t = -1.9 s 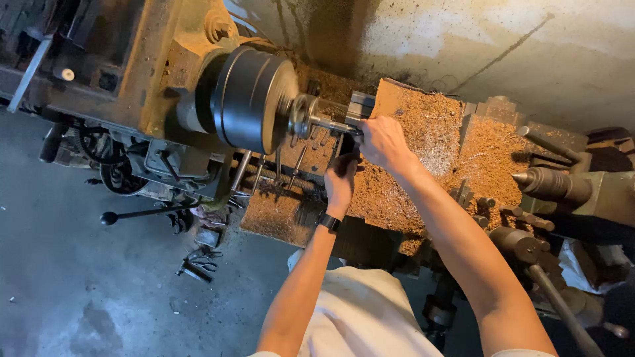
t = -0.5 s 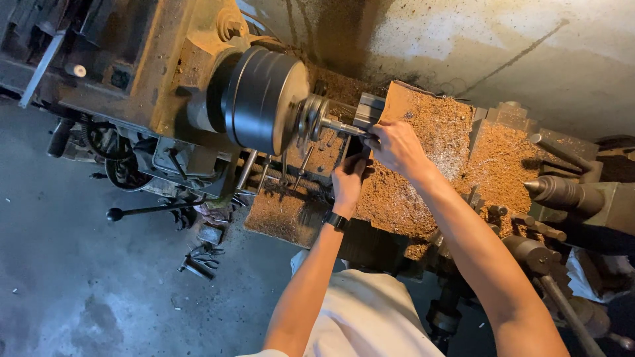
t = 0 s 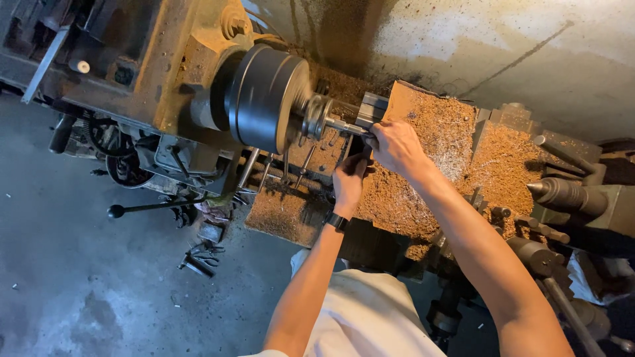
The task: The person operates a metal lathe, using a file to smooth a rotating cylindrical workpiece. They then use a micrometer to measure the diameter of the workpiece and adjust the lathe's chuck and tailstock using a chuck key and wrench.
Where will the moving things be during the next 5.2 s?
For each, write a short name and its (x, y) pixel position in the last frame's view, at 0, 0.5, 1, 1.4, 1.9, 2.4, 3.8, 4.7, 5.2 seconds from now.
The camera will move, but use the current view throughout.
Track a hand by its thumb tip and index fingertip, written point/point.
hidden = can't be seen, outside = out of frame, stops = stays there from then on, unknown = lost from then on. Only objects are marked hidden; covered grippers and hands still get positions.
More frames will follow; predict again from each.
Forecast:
strip of emery cloth: (366, 144) (366, 143) (366, 141) (369, 141) (385, 143) (375, 139) (367, 141) stops
left hand: (363, 161)/(365, 155) (365, 163)/(365, 155) (365, 163)/(365, 155) (365, 162)/(365, 155) (378, 155)/(379, 150) (367, 151)/(371, 145) (365, 162)/(365, 153) stops
right hand: (367, 140)/(380, 140) (373, 137)/(384, 143) (376, 135)/(383, 143) (379, 135)/(383, 138) (390, 133)/(397, 115) (374, 143)/(375, 130) (368, 138)/(380, 141) (376, 137)/(382, 142) (376, 136)/(378, 140)

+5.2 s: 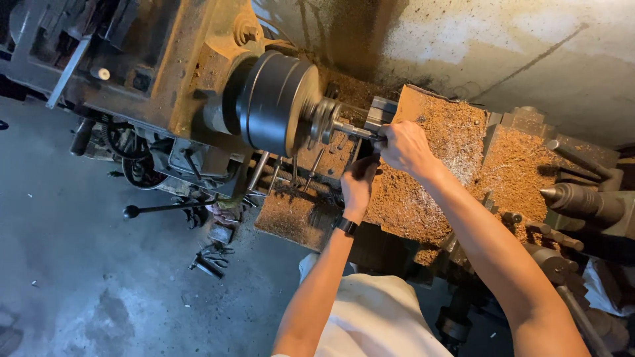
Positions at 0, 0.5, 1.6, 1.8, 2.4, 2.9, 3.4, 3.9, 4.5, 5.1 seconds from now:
strip of emery cloth: (378, 146) (378, 145) (397, 172) (395, 177) (403, 198) (406, 200) (403, 168) (382, 143) (378, 144) (376, 145)
left hand: (374, 166)/(373, 157) (374, 166)/(373, 158) (383, 190)/(386, 186) (376, 188)/(376, 179) (382, 224)/(389, 223) (376, 224)/(378, 218) (386, 192)/(385, 191) (375, 155)/(379, 150) stops
right hand: (384, 140)/(387, 143) (389, 140)/(389, 145) (394, 182)/(391, 175) (396, 189)/(393, 181) (401, 203)/(427, 184) (411, 205)/(402, 193) (403, 175)/(411, 172) (382, 149)/(388, 134) (382, 145)/(380, 136) (380, 144)/(388, 143)

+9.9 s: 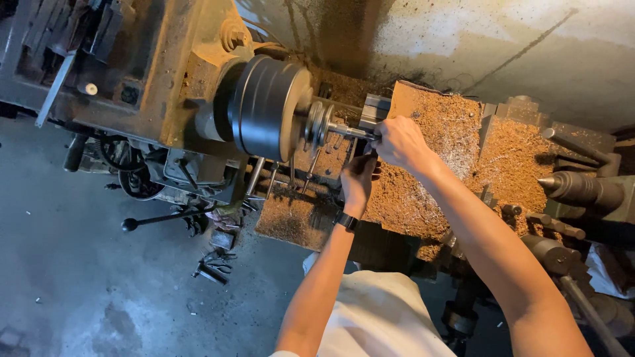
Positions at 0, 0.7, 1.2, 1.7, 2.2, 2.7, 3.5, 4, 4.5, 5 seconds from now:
strip of emery cloth: (370, 143) (369, 142) (393, 171) (405, 174) (413, 190) (395, 201) (389, 152) (379, 143) stops
left hand: (373, 160)/(374, 156) (372, 160)/(372, 156) (389, 176)/(392, 172) (380, 199)/(381, 194) (379, 224)/(384, 218) (364, 232)/(366, 228) (382, 163)/(385, 162) (373, 153)/(374, 150) stops
right hand: (384, 141)/(383, 143) (382, 138)/(385, 145) (398, 163)/(404, 153) (412, 170)/(411, 159) (419, 187)/(414, 175) (409, 196)/(404, 180) (392, 147)/(393, 132) (379, 147)/(384, 135) (376, 144)/(376, 137) (375, 144)/(380, 143)

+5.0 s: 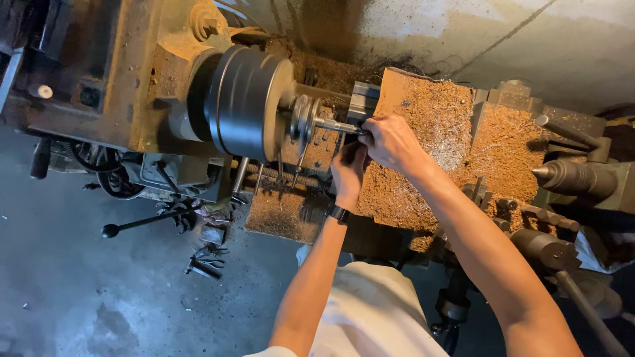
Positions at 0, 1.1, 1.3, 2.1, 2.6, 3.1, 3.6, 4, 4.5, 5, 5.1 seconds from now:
strip of emery cloth: (363, 136) (363, 137) (362, 137) (363, 136) (377, 148) (373, 135) (366, 135) stops
left hand: (363, 148)/(363, 141) (362, 154)/(361, 146) (363, 154)/(362, 147) (362, 154)/(363, 145) (375, 158)/(376, 153) (366, 147)/(369, 143) (360, 149)/(364, 144) (362, 149)/(362, 142) stops
right hand: (363, 137)/(369, 135) (367, 136)/(369, 135) (369, 136)/(371, 135) (369, 134)/(373, 135) (386, 143)/(380, 136) (375, 140)/(374, 128) (368, 139)/(366, 128) (362, 136)/(374, 137) (371, 134)/(377, 137) stops

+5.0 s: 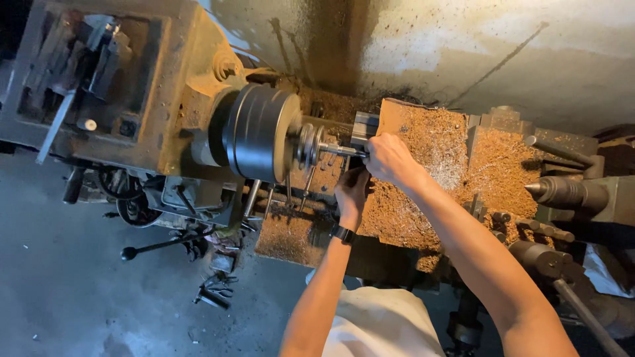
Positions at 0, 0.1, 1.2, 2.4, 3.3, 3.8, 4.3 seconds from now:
strip of emery cloth: (364, 161) (366, 161) (384, 201) (378, 200) (383, 149) (368, 156) (364, 158)
left hand: (366, 171)/(364, 166) (368, 173)/(368, 166) (371, 203)/(371, 198) (374, 200)/(373, 195) (375, 175)/(375, 170) (364, 165)/(365, 162) (357, 179)/(358, 163)
right hand: (373, 156)/(379, 159) (372, 157)/(376, 158) (396, 188)/(393, 189) (382, 205)/(379, 197) (386, 163)/(386, 154) (371, 161)/(368, 150) (367, 161)/(365, 151)

